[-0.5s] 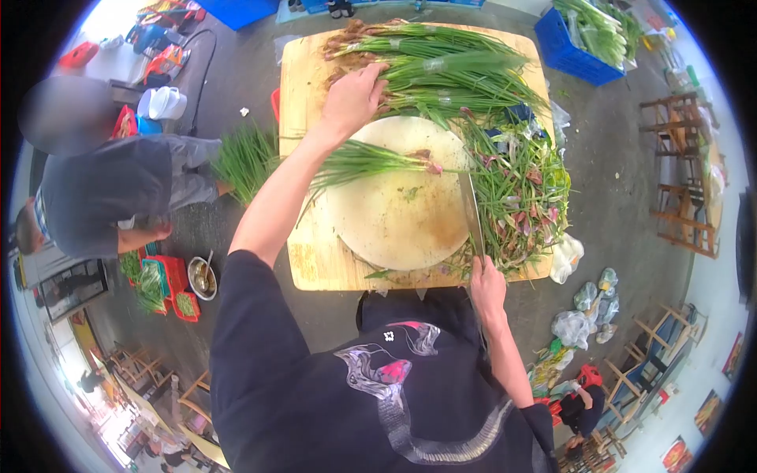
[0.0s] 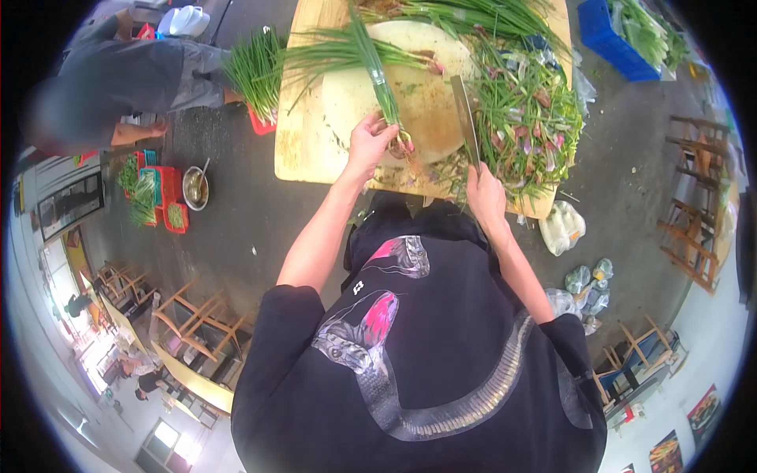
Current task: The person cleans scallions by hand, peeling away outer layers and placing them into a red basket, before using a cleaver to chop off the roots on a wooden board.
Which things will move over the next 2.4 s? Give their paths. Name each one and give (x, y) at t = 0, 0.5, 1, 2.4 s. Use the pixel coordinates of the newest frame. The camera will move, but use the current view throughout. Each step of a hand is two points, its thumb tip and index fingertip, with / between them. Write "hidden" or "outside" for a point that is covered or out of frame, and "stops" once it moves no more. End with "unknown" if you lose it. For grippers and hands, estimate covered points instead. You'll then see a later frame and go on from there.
steel cleaver: (466, 123) (463, 122) (422, 98) (413, 91)
taped bunch of scallions: (377, 76) (385, 83) (388, 87) (393, 87)
left hand: (395, 129)/(390, 112) (402, 145)/(400, 137) (404, 147)/(399, 143) (411, 150)/(407, 147)
right hand: (472, 169)/(476, 167) (468, 164)/(468, 167) (427, 141)/(424, 149) (421, 130)/(421, 135)

